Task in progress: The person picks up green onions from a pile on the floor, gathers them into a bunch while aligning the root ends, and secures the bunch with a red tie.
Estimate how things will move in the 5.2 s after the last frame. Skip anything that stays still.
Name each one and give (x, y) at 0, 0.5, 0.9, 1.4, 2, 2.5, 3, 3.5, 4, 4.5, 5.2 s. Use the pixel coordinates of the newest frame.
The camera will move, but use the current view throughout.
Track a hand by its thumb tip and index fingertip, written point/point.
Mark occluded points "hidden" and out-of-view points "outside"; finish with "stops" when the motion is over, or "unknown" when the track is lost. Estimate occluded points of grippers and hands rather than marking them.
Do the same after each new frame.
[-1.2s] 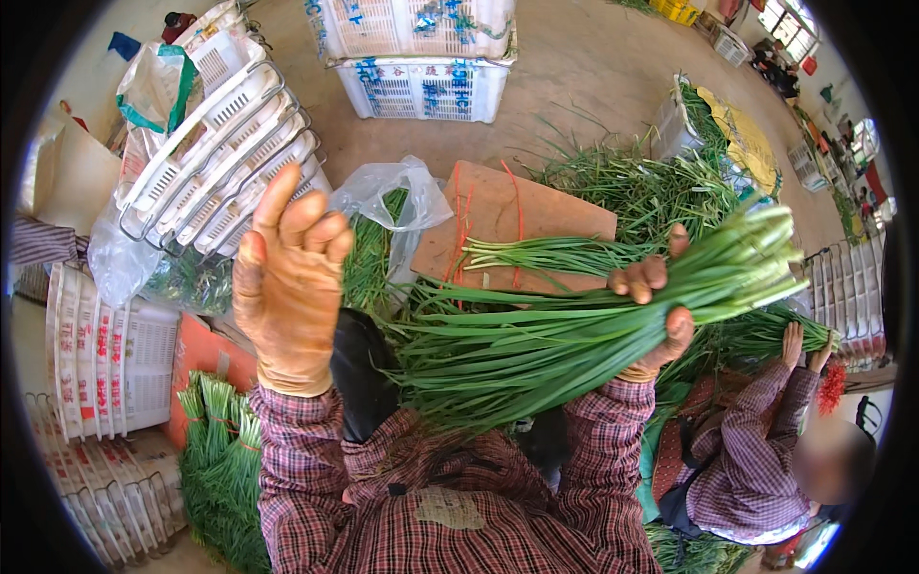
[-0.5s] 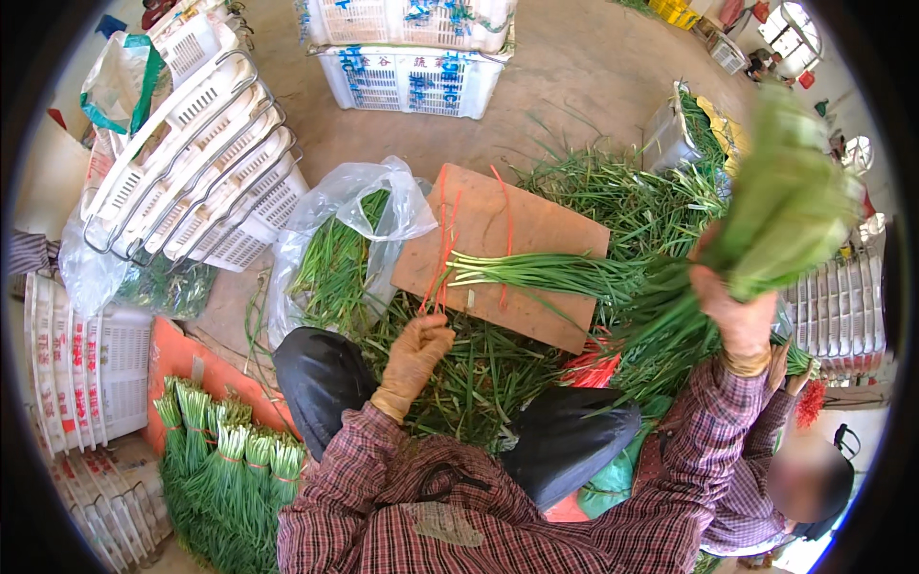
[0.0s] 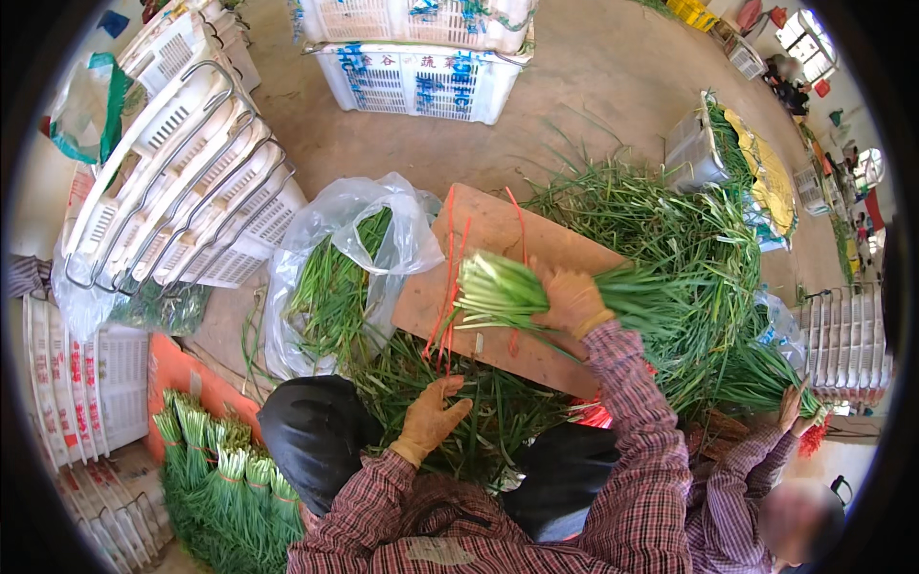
bunch of untrimmed green onions: hidden hidden hidden hidden (353, 328) (353, 332) (351, 324) (334, 304) (335, 303) (299, 273) (337, 363)
left hand: (470, 401)/(456, 379) (470, 392)/(455, 367) (396, 448)/(400, 399) (344, 336)/(319, 318) (359, 378)/(340, 365) (367, 377)/(351, 367) (351, 372)/(346, 361) (349, 355)/(337, 334) (325, 364)/(314, 347) (378, 357)/(369, 337) (227, 382)/(222, 275)
right hand: (536, 315)/(543, 255) (527, 324)/(537, 259) (530, 335)/(544, 273) (462, 339)/(459, 292) (388, 380)/(381, 350) (351, 376)/(345, 351) (352, 352)/(350, 328) (343, 344)/(314, 318) (337, 350)/(317, 336) (310, 289)/(307, 259) (363, 315)/(352, 206)

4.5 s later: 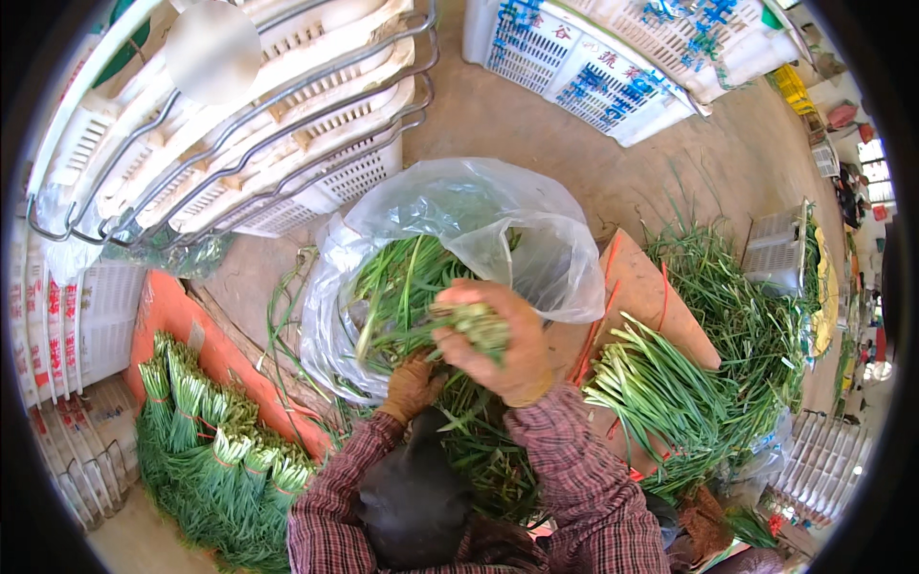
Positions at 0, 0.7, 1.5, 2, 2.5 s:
bunch of untrimmed green onions: (438, 309) outside outside outside outside
left hand: (446, 375)/(438, 346) (397, 568)/(365, 368) outside outside outside
right hand: (450, 337)/(460, 294) (742, 564)/(802, 483) outside/(534, 539) (447, 546)/(444, 518) (499, 560)/(501, 547)

